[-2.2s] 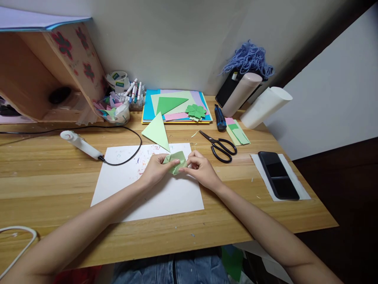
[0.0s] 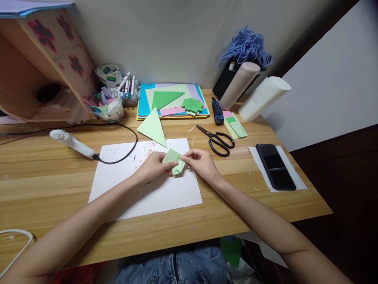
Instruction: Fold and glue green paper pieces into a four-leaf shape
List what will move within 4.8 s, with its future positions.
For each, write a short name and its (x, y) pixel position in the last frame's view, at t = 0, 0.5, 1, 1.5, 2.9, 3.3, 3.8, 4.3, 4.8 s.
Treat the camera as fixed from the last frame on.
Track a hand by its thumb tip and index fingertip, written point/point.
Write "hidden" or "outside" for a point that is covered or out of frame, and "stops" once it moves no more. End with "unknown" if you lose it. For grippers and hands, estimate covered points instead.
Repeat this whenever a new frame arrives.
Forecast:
left hand: (178, 163)/(177, 167) (179, 165)/(176, 170) (179, 163)/(175, 169) (179, 162)/(177, 167) (179, 164)/(178, 166) (179, 165)/(177, 161) (178, 167)/(178, 160) (178, 165)/(178, 155) (178, 166)/(178, 159)
right hand: (181, 158)/(183, 160) (182, 158)/(182, 161) (181, 159)/(182, 161) (181, 160)/(186, 167) (185, 162)/(185, 159) (182, 160)/(186, 160) (181, 166)/(184, 170) (184, 157)/(186, 154) (183, 160)/(186, 158)

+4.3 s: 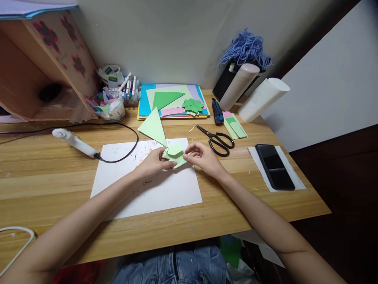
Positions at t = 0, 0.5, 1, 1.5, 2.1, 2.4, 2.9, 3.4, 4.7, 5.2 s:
left hand: (178, 164)/(178, 155) (178, 165)/(178, 158) (179, 162)/(178, 163) (180, 160)/(180, 161) (179, 162)/(173, 167) (180, 162)/(175, 167) (179, 166)/(179, 164) (179, 168)/(179, 163) (180, 162)/(174, 161) (179, 161)/(182, 165)
right hand: (185, 156)/(186, 153) (183, 159)/(186, 157) (183, 158)/(188, 158) (183, 156)/(187, 155) (182, 158)/(183, 155) (181, 158)/(182, 162) (181, 159)/(184, 162) (182, 167)/(184, 171) (182, 157)/(184, 163) (181, 165)/(182, 162)

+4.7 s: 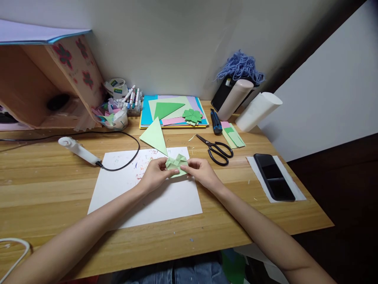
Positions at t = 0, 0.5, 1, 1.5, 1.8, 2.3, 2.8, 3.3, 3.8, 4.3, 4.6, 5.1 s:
light green origami heart: (177, 165) (180, 164) (182, 170) (188, 144) (180, 131) stops
left hand: (180, 171)/(175, 170) (179, 170)/(183, 173) (178, 166)/(185, 171) (158, 147)/(161, 142) (148, 144)/(144, 133) (144, 142)/(144, 135) (145, 141)/(145, 136) (145, 143)/(145, 136) (144, 143)/(145, 136) (144, 141)/(143, 136) (151, 147)/(153, 138) (160, 150)/(161, 149)
right hand: (182, 166)/(184, 172) (182, 174)/(182, 171) (189, 159)/(191, 166) (194, 143)/(195, 146) (188, 130)/(190, 126) (168, 147)/(168, 150) (169, 144)/(168, 147) (167, 150)/(169, 147) (168, 147)/(168, 148) (176, 139)/(172, 140) (174, 137)/(174, 139) (165, 149)/(165, 149)

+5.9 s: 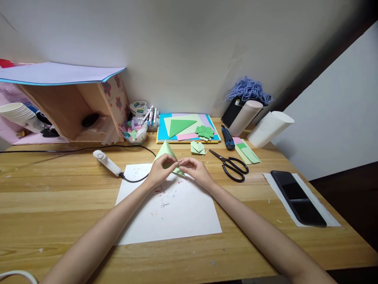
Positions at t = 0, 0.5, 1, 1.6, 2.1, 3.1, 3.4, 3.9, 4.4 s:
light green paper sheet: (169, 156) (171, 159) (171, 159) (173, 156) (177, 145) (196, 183) (196, 175) stops
light green folded paper triangle: hidden hidden (166, 151) (167, 152) (163, 155) (170, 143) stops
left hand: (178, 164)/(176, 163) (174, 158)/(174, 162) (172, 157)/(169, 159) (175, 162)/(165, 158) (176, 171)/(175, 168) (185, 200)/(197, 196) (187, 189)/(199, 184) (186, 172)/(184, 169) (185, 171)/(183, 171)
right hand: (181, 169)/(181, 166) (180, 170)/(181, 167) (179, 171)/(181, 167) (178, 173)/(182, 164) (191, 154)/(186, 148) (202, 187)/(200, 165) (217, 177)/(207, 172) (205, 173)/(214, 180) (209, 171)/(213, 174)

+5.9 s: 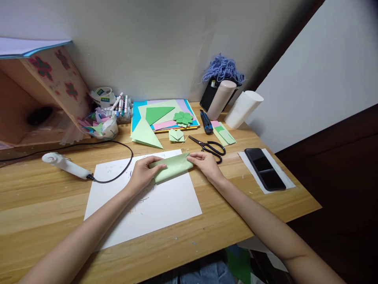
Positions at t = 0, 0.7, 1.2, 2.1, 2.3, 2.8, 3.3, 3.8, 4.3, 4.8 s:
light green paper sheet: (173, 167) (170, 186) (168, 190) (166, 187) (166, 186) (167, 182) stops
left hand: (165, 165)/(164, 163) (173, 175)/(170, 178) (174, 168)/(165, 178) (170, 165)/(165, 176) (170, 165)/(165, 177) (165, 164)/(162, 174) (161, 162)/(162, 170) (162, 164)/(163, 168) (164, 163)/(167, 166) (165, 163)/(165, 171)
right hand: (187, 158)/(187, 155) (182, 162)/(182, 164) (176, 167)/(176, 169) (172, 163)/(174, 166) (173, 163)/(175, 166) (170, 167)/(170, 163) (168, 171)/(165, 167) (171, 166)/(170, 165) (173, 161)/(175, 167) (177, 156)/(176, 165)

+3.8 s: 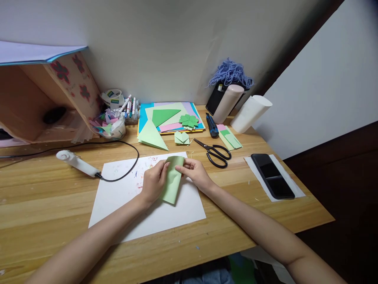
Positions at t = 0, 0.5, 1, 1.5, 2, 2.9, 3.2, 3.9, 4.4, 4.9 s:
light green paper sheet: (172, 180) (173, 181) (172, 181) (173, 177) (172, 186) (168, 167) (170, 168) (181, 185) (178, 174) (175, 170)
left hand: (167, 165)/(169, 169) (170, 165)/(173, 168) (170, 165)/(171, 172) (169, 161)/(167, 172) (175, 164)/(172, 167) (159, 149)/(155, 151) (162, 159)/(156, 160) (177, 171)/(179, 173) (171, 162)/(170, 164) (166, 158)/(164, 160)
right hand: (177, 168)/(175, 167) (179, 163)/(180, 169) (183, 158)/(181, 167) (177, 167)/(176, 172) (174, 175)/(178, 180) (182, 166)/(183, 171) (187, 161)/(188, 166) (183, 170)/(182, 171) (188, 166)/(188, 167) (187, 164)/(186, 163)

